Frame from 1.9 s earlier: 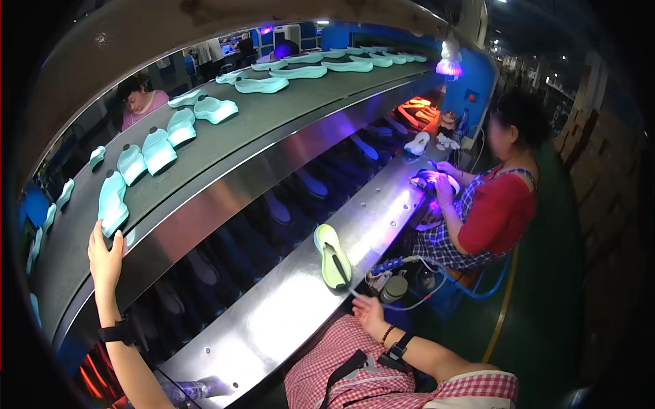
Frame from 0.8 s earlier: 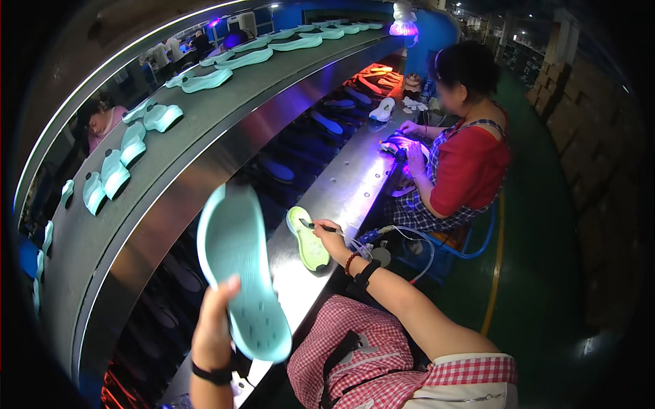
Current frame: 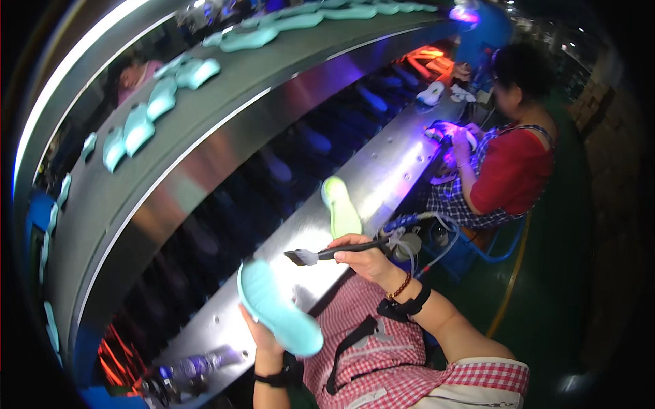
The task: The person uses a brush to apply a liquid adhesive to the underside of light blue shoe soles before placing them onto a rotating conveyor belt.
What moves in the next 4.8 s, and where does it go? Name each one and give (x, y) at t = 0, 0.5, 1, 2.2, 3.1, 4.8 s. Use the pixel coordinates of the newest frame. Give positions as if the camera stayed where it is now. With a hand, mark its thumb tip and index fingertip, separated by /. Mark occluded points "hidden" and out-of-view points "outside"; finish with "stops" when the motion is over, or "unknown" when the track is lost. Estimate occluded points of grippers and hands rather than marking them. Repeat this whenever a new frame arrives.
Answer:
light blue shoe sole: (278, 309) (289, 307) (286, 303) (265, 307) (233, 319) (313, 301)
black glue brush with hose: (336, 252) (299, 271) (289, 291) (316, 299) (335, 315) (365, 325)
left hand: (237, 303)/(271, 285) (242, 309)/(280, 283) (247, 301)/(273, 277) (226, 323)/(248, 287) (197, 355)/(211, 296) (274, 321)/(296, 307)
right hand: (339, 255)/(330, 246) (296, 275)/(288, 270) (278, 294)/(271, 285) (310, 323)/(298, 314) (332, 330)/(319, 323) (370, 331)/(350, 338)

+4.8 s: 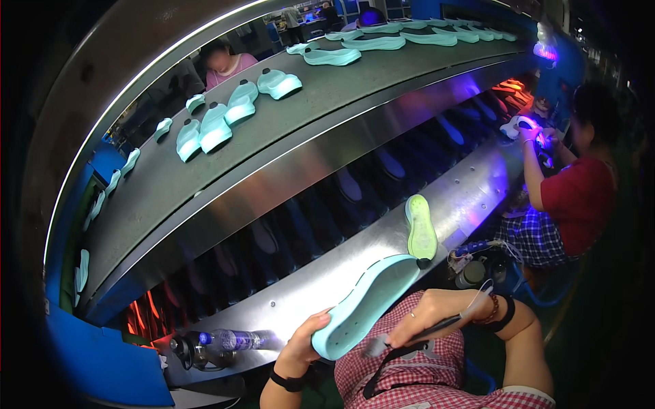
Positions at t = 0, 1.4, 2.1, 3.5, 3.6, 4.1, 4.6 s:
light blue shoe sole: (366, 305) (333, 300) (353, 313) (302, 300) (301, 296) (308, 292) (304, 277)
black glue brush with hose: (411, 335) (421, 331) (372, 274) (406, 295) (396, 303) (403, 293) (387, 293)
left hand: (325, 315)/(347, 307) (259, 297)/(298, 286) (300, 297)/(350, 277) (237, 325)/(274, 265) (238, 325)/(271, 261) (246, 309)/(283, 260) (253, 288)/(288, 251)
right hand: (416, 342)/(396, 344) (420, 342)/(407, 337) (364, 283)/(358, 276) (396, 312)/(386, 299) (391, 317)/(380, 306) (397, 310)/(386, 300) (391, 294)/(379, 288)

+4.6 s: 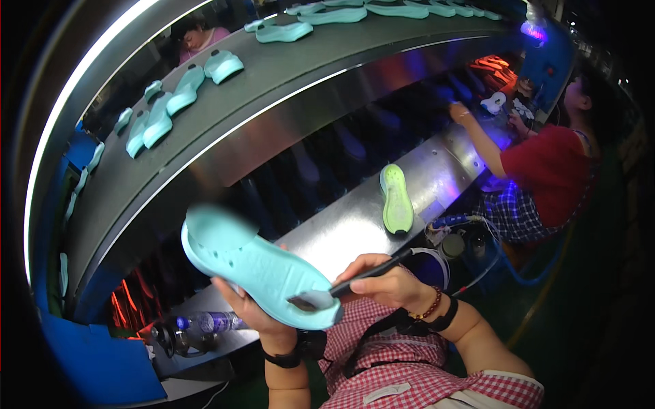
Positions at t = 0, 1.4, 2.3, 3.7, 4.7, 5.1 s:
light blue shoe sole: (261, 269) (347, 272) (332, 263) (63, 231) stops
black glue brush with hose: (350, 283) (386, 299) (366, 271) (380, 233) (387, 228) (385, 230)
left hand: (210, 284)/(243, 241) (311, 268)/(333, 264) (300, 268)/(326, 257) (52, 299)/(57, 270) (134, 146)/(125, 140) (137, 141)/(127, 147)
right hand: (354, 285)/(342, 278) (384, 312)/(369, 311) (369, 278)/(355, 270) (395, 229)/(382, 224) stops

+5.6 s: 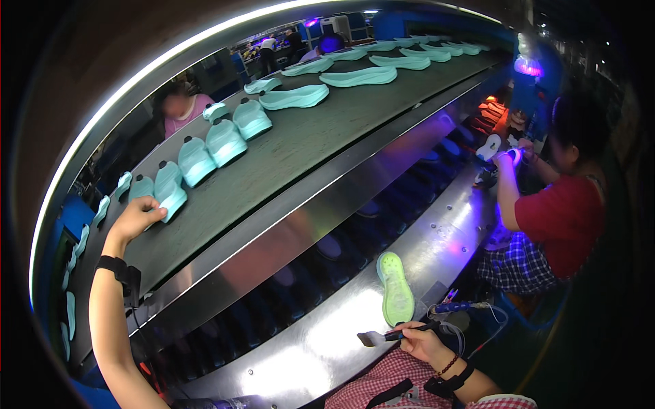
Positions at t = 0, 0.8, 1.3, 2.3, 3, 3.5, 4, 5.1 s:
light blue shoe sole: (141, 192) (170, 293) (327, 375) (319, 376) (306, 366) (305, 363) (294, 362) (277, 373)
black glue brush with hose: (396, 334) (401, 320) (359, 368) (351, 386) (348, 376) (369, 382) (379, 397) (378, 399)
left hand: (165, 212)/(157, 215) (175, 360)/(179, 335) (276, 378)/(315, 356) (271, 380)/(309, 361) (257, 382)/(287, 354) (259, 383)/(283, 353) (250, 381)/(279, 346) (233, 404)/(257, 359)
right hand: (406, 331)/(397, 329) (402, 326)/(396, 315) (365, 368)/(353, 360) (347, 396)/(336, 389) (343, 390)/(334, 382) (358, 396)/(348, 389) (370, 402)/(359, 396) (375, 400)/(362, 395)

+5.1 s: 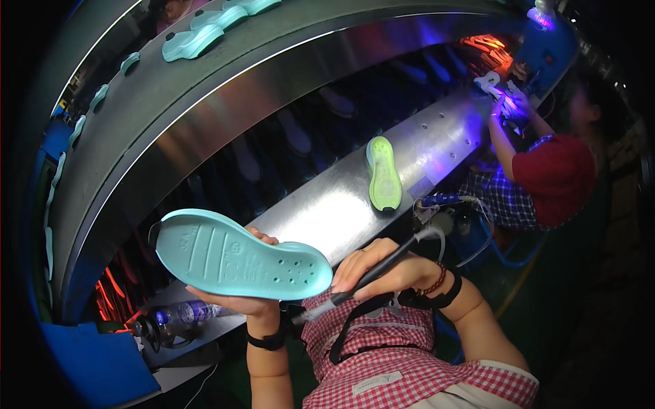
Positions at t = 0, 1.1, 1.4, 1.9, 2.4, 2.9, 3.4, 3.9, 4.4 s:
light blue shoe sole: (242, 258) (331, 259) (320, 264) (298, 274) (285, 267) (259, 261) (269, 255) (272, 252) (277, 222)
black glue brush with hose: (356, 284) (392, 275) (382, 258) (352, 261) (345, 267) (374, 282) (368, 288) (361, 258) (349, 260)
left hand: (187, 288)/(218, 222) (284, 265)/(317, 260) (255, 280)/(290, 269) (238, 262)/(287, 230) (221, 268)/(267, 224) (197, 278)/(230, 220) (210, 272)/(243, 218) (209, 270)/(238, 218) (250, 266)/(274, 226)
right hand: (353, 287)/(338, 276) (388, 295)/(371, 293) (386, 284)/(371, 277) (343, 275)/(335, 262) (337, 293)/(326, 280) (363, 302)/(349, 293) (366, 298)/(350, 289) (359, 269)/(348, 261) (351, 262)/(341, 252)

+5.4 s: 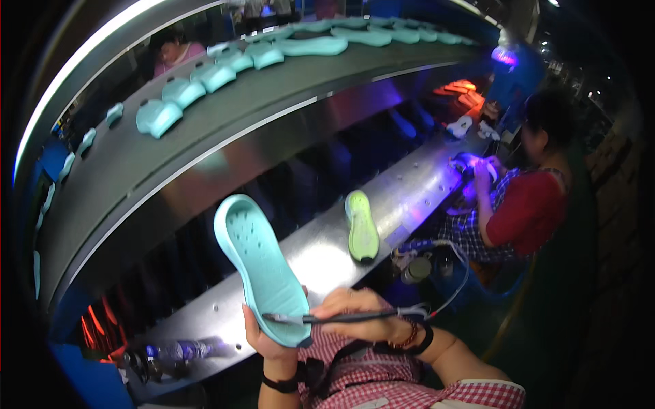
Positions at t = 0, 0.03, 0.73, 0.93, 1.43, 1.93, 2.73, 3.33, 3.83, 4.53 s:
light blue shoe sole: (262, 270) (263, 268) (272, 266) (267, 265) (266, 262) (326, 312) (319, 297) (299, 298) hidden hidden
black glue brush with hose: (330, 318) (331, 316) (334, 325) (333, 326) (342, 341) (359, 339) (346, 305) (357, 274) (371, 252) (381, 266)
left hand: (240, 304)/(264, 272) (240, 303)/(266, 271) (240, 298)/(268, 265) (236, 299)/(264, 267) (228, 300)/(261, 267) (293, 310)/(312, 298) (285, 307)/(304, 288) (279, 306)/(302, 294) unknown
right hand: (327, 329)/(319, 314) (328, 327)/(320, 312) (330, 333)/(320, 320) (327, 336)/(317, 324) (335, 356)/(325, 347) (364, 345)/(350, 344) (345, 313)/(333, 307) (349, 279)/(343, 270) (390, 251)/(379, 243) (389, 266)/(382, 258)

